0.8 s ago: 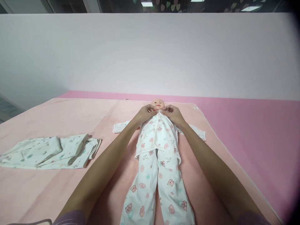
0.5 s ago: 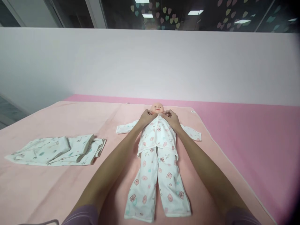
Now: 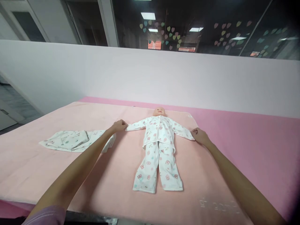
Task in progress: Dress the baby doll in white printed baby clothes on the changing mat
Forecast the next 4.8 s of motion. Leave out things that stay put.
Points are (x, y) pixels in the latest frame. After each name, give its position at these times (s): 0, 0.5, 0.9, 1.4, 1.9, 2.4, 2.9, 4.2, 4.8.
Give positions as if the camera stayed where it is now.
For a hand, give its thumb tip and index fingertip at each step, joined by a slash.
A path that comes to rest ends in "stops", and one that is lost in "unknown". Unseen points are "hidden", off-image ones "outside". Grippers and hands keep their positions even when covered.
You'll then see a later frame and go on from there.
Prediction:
left hand: (129, 125)/(126, 126) (127, 121)/(126, 117) (162, 125)/(157, 128) (159, 125)/(158, 127) (160, 124)/(159, 125) (160, 120)/(155, 123) (160, 121)/(156, 123) (160, 118)/(158, 119) (160, 117)/(157, 119)
right hand: (192, 132)/(192, 132) (194, 126)/(193, 126) (161, 125)/(162, 129) (160, 125)/(162, 129) (163, 123)/(165, 124) (160, 120)/(162, 122) (160, 121)/(162, 122) (162, 118)/(163, 119) (161, 116)/(162, 118)

